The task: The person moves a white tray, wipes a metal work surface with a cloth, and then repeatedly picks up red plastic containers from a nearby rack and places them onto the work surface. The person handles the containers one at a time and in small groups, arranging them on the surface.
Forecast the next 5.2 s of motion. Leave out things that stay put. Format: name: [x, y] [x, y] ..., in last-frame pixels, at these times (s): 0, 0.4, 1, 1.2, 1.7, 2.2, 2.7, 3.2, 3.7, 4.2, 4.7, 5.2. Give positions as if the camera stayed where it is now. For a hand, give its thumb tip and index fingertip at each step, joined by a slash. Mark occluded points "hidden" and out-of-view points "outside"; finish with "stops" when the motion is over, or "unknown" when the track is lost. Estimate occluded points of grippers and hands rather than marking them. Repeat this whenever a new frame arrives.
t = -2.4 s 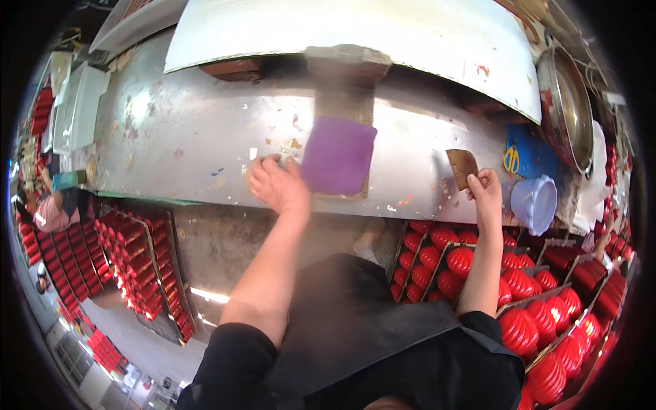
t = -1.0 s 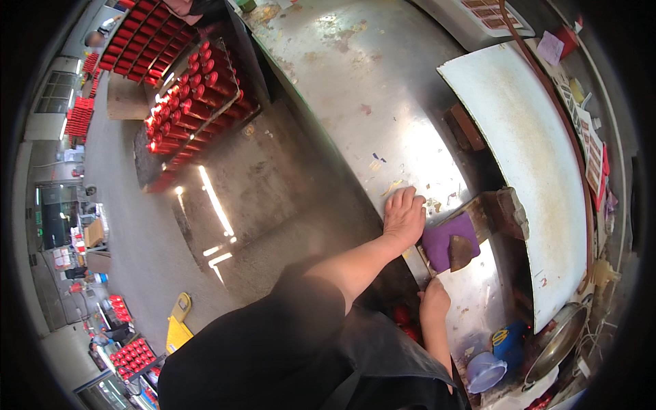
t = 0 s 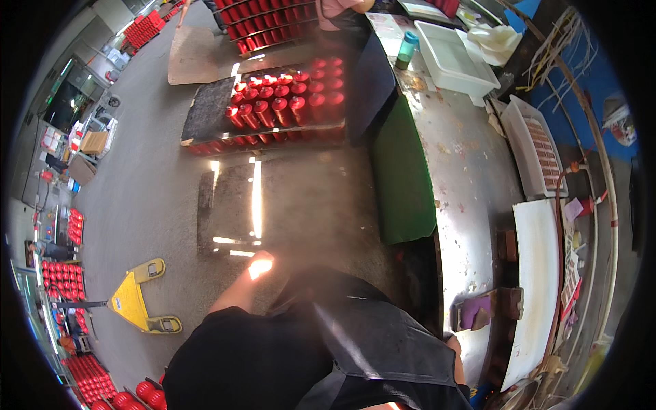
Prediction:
left hand: [276, 259]/[274, 264] [288, 273]/[292, 272] [338, 256]/[337, 253] [365, 251]/[358, 249] [364, 243]/[354, 244] [361, 230]/[364, 231] [408, 248]/[410, 243] [442, 379]/[443, 380] outside outside unknown
right hand: [438, 345]/[451, 338] [430, 347]/[439, 346] [409, 372]/[416, 373] [401, 379]/[406, 380] [375, 389]/[379, 391] [352, 388]/[355, 389] [340, 396]/[338, 396] outside [308, 407]/[309, 408] [263, 346]/[261, 348] [243, 274]/[244, 269] [209, 253]/[210, 250]

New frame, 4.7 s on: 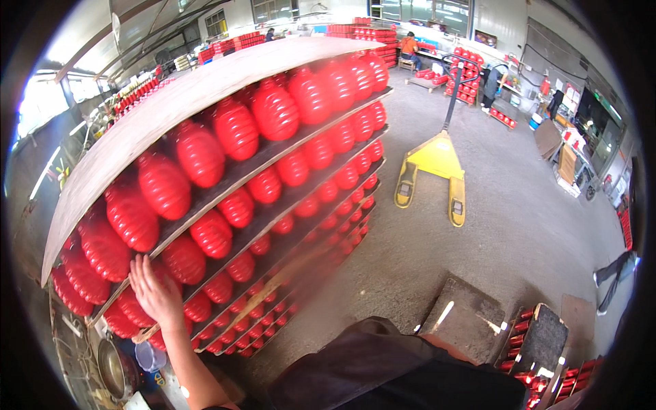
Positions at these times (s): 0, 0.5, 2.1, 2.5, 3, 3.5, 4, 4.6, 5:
large wooden board: [174, 108] [174, 108] [266, 73] [264, 63] [270, 48] [367, 40] [431, 65] [451, 146] [436, 196]
left hand: [160, 277]/[142, 255] [145, 277]/[130, 269] [133, 220]/[118, 204] [116, 166]/[120, 164] [108, 158]/[113, 150] [256, 39]/[239, 38] [383, 30]/[368, 25] [441, 134]/[439, 132] [418, 185]/[413, 185]
right hand: [413, 343]/[415, 342] [447, 313]/[448, 313] [364, 52]/[352, 44] [361, 44]/[352, 39] [369, 32]/[362, 24] [441, 54]/[433, 42] [504, 152]/[501, 135] [521, 242]/[519, 238] [508, 252]/[509, 252]

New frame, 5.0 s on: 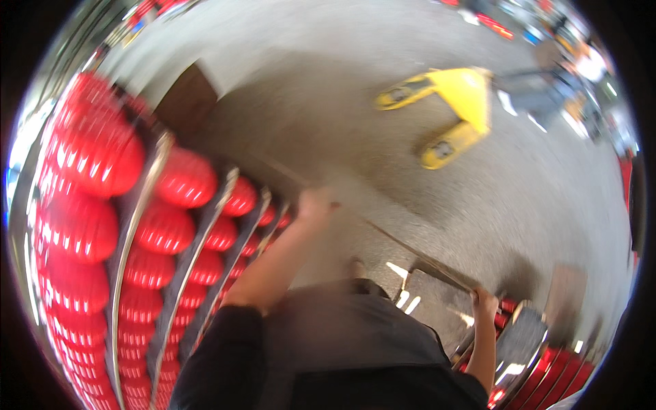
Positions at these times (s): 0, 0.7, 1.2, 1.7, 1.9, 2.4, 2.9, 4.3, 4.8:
large wooden board: [364, 220] [313, 195] [300, 191] [314, 227] [266, 257] [266, 257] [266, 257] hidden hidden
pair of red plastic bottles: hidden hidden hidden [88, 285] [88, 285] [88, 285] [102, 280] outside outside
pair of red plastic bottles: hidden hidden hidden [116, 177] [116, 177] [116, 177] [116, 180] [235, 382] [238, 399]
left hand: [334, 203]/[327, 202] [295, 271]/[295, 272] [280, 348]/[282, 344] [234, 323]/[232, 318] [177, 337]/[172, 333] [65, 286]/[51, 275] [60, 232]/[59, 232] outside outside
right hand: [473, 291]/[474, 291] [416, 246]/[414, 244] [373, 219]/[372, 220] [350, 239]/[346, 233] [295, 177]/[293, 167] [81, 128]/[81, 127] [75, 194]/[75, 185] [220, 386]/[219, 386] [231, 402]/[227, 401]

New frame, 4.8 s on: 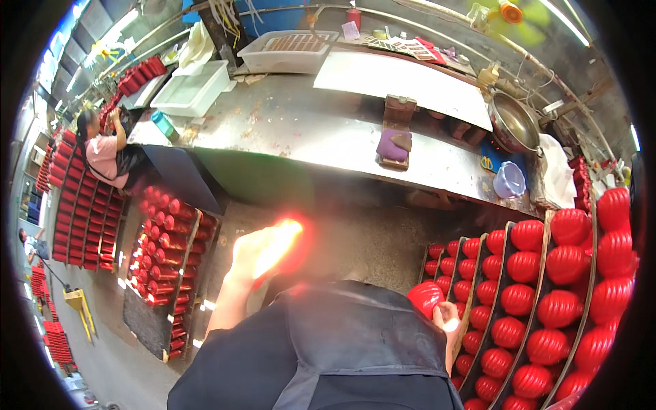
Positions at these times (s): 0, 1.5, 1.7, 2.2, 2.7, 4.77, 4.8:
pair of red plastic bottles: [282, 244] [286, 89] [291, 92] [293, 90] [291, 79] stops
pair of red plastic bottles: [426, 302] [308, 100] [305, 101] [306, 88] [305, 97] stops
left hand: [285, 243]/[281, 235] [288, 68]/[285, 67] [294, 71]/[291, 69] [286, 83]/[285, 77] [306, 95]/[308, 93] unknown
right hand: [436, 307]/[441, 304] [302, 78]/[306, 79] [302, 77]/[307, 76] [289, 96]/[290, 92] [385, 164]/[393, 154] unknown

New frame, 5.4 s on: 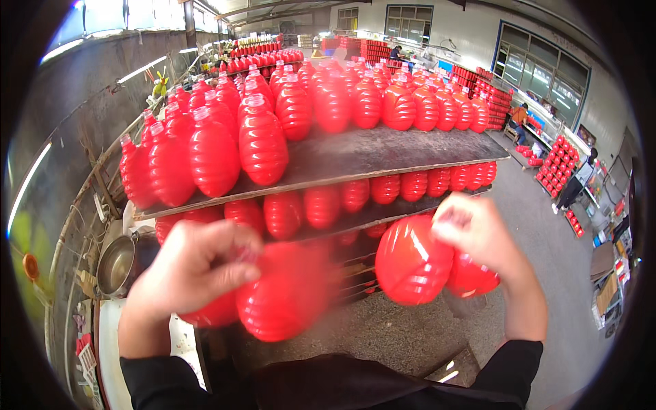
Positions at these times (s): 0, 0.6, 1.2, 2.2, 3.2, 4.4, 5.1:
pair of red plastic bottles: [256, 292] [178, 379] outside hidden hidden hidden hidden
pair of red plastic bottles: [436, 263] [280, 346] [194, 406] outside outside stops
pair of red plastic bottles: [156, 169] [156, 169] [156, 169] [156, 169] [156, 169] [154, 176] [96, 310]
pair of red plastic bottles: [239, 150] [239, 150] [239, 150] [239, 150] [239, 150] [244, 157] [197, 274]
left hand: [260, 274]/[255, 248] [181, 383]/[173, 376] outside unknown
right hand: [435, 230]/[438, 227] [272, 345]/[270, 332] [181, 406]/[176, 402] outside [211, 375]/[203, 367] [201, 124]/[207, 111] [163, 248]/[164, 239]

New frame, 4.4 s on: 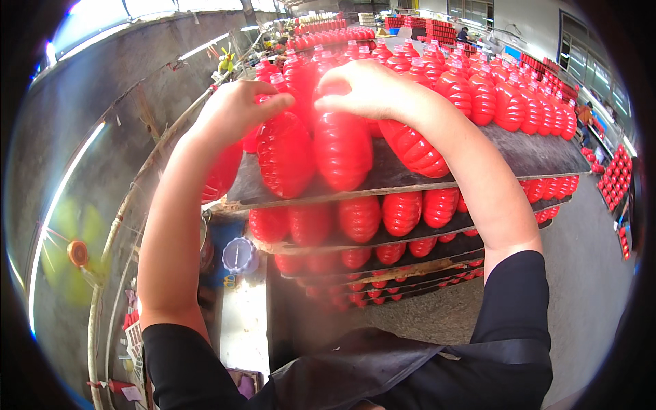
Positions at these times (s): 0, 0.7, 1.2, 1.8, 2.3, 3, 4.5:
pair of red plastic bottles: [253, 159] [168, 313] outside outside outside outside hidden
pair of red plastic bottles: [377, 147] [320, 297] [234, 385] outside outside outside hidden
left hand: [280, 99]/[264, 91] [142, 307]/[135, 298] outside outside outside outside [255, 78]/[248, 71]
right hand: [324, 101]/[326, 86] [309, 271]/[308, 257] [236, 386]/[225, 382] outside outside outside [360, 59]/[361, 56]

